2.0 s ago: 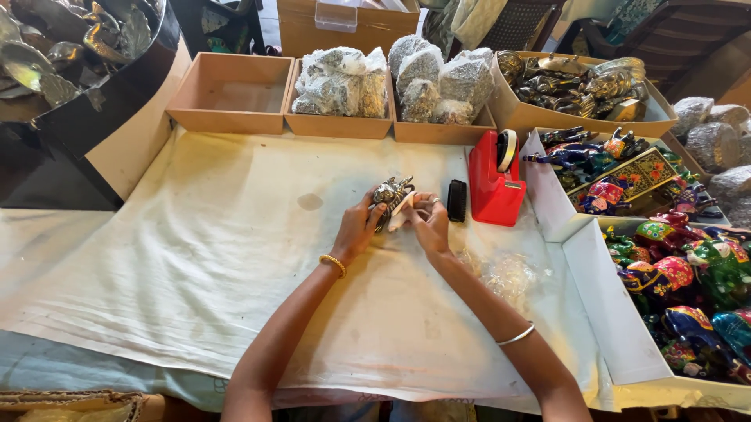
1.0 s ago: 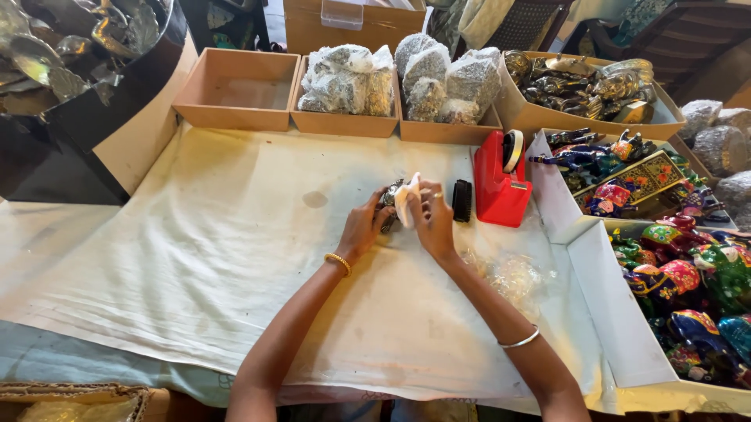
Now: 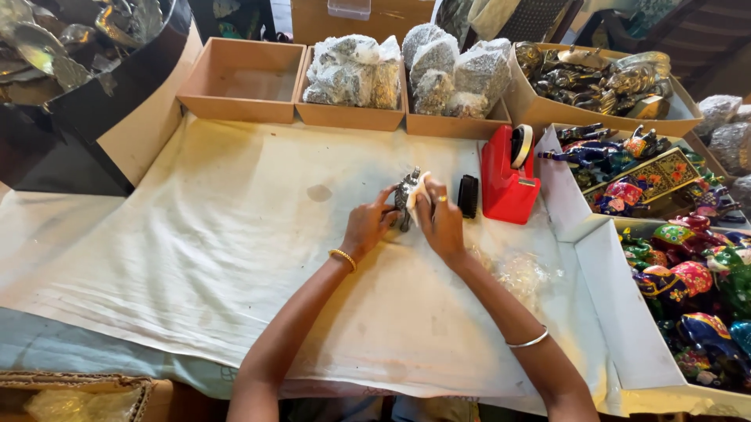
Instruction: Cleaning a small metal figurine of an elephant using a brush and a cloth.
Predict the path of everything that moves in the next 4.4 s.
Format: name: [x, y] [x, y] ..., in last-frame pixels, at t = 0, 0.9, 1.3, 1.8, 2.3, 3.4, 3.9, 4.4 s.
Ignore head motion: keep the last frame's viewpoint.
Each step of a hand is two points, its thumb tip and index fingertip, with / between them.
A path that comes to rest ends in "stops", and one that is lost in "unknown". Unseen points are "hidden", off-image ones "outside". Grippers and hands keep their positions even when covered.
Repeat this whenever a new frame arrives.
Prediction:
small white cloth: [418, 196] [419, 210] [427, 187] [416, 194] [418, 191] [420, 186] [424, 181] [410, 224]
left hand: [398, 213]/[396, 184] [406, 217]/[398, 174] [405, 216]/[396, 176] [407, 216]/[399, 176] [409, 218]/[399, 178] [408, 219]/[399, 183] [411, 220]/[402, 182] [401, 218]/[400, 181]
right hand: [418, 195]/[427, 182] [426, 202]/[431, 194] [438, 191]/[442, 180] [408, 202]/[418, 179] [413, 208]/[407, 184] [429, 191]/[422, 182] [432, 185]/[426, 182] [411, 224]/[428, 208]

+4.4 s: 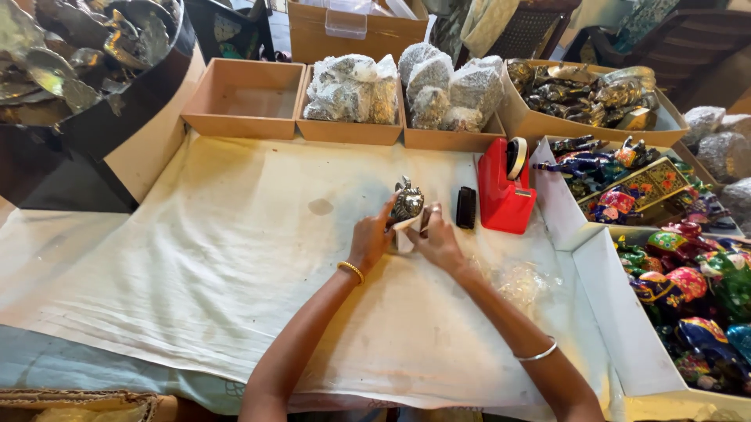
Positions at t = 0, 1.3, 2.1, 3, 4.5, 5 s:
small white cloth: [407, 232] [427, 198] [418, 217] [401, 211] [423, 207] [413, 218]
left hand: [398, 227]/[397, 190] [400, 203]/[386, 176] [399, 233]/[390, 211] [398, 234]/[390, 217] [406, 231]/[398, 216] [400, 226]/[393, 217]
right hand: [408, 233]/[425, 216] [430, 206]/[431, 198] [423, 208]/[417, 214] [405, 221]/[408, 203] [426, 206]/[426, 195] [418, 216]/[419, 196]

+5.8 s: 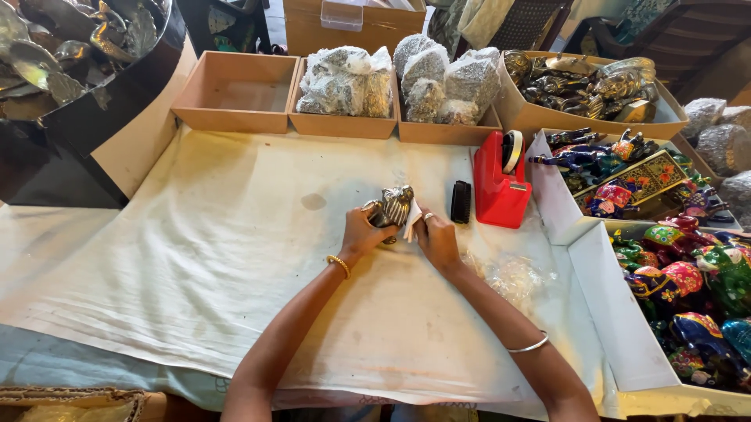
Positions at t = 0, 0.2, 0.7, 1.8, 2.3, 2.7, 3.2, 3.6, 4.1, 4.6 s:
small metal animal figurine: [393, 209] [397, 216] [390, 211] [377, 202] [377, 202] [396, 217] [391, 212] [397, 219] [383, 202] [376, 196]
small white cloth: [412, 219] [421, 223] [417, 219] [412, 220] [399, 213] [419, 228] [407, 230] [420, 242] [400, 221] [384, 226]
left hand: [399, 226]/[390, 218] [400, 233]/[393, 223] [398, 230]/[393, 216] [383, 201]/[383, 207] [374, 194]/[379, 202] [389, 208]/[393, 217] [383, 201]/[389, 212] [384, 202]/[392, 219] [373, 194]/[385, 206] [361, 189]/[375, 200]
right hand: [419, 219]/[416, 202] [422, 219]/[421, 214] [428, 211]/[421, 198] [405, 224]/[416, 211] [410, 214]/[413, 202] [420, 209]/[414, 231] [405, 226]/[414, 217] [426, 210]/[400, 226] [422, 213]/[421, 203] [391, 230]/[388, 213]

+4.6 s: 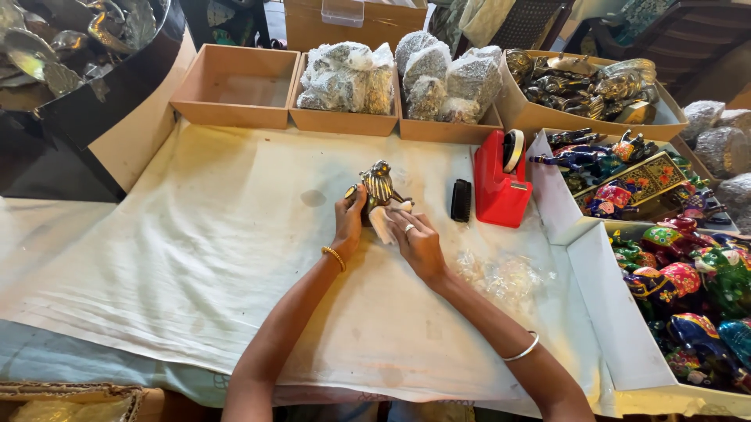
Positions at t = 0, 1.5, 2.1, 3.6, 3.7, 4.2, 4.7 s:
small metal animal figurine: [377, 191] [384, 195] [396, 198] [393, 198] [381, 199] [372, 205] [399, 210]
small white cloth: [385, 222] [392, 225] [394, 219] [380, 238] [380, 243] [404, 206] [402, 238]
left hand: [362, 184]/[375, 195] [387, 197]/[386, 197] [372, 194]/[390, 198] [358, 191]/[386, 195] [355, 187]/[385, 197] [356, 188]/[373, 188] [408, 221]/[399, 195]
right hand: [391, 225]/[389, 209] [405, 234]/[393, 222] [401, 233]/[400, 228] [384, 245]/[376, 217] [390, 248]/[374, 223] [404, 220]/[406, 219] [406, 223]/[404, 211]

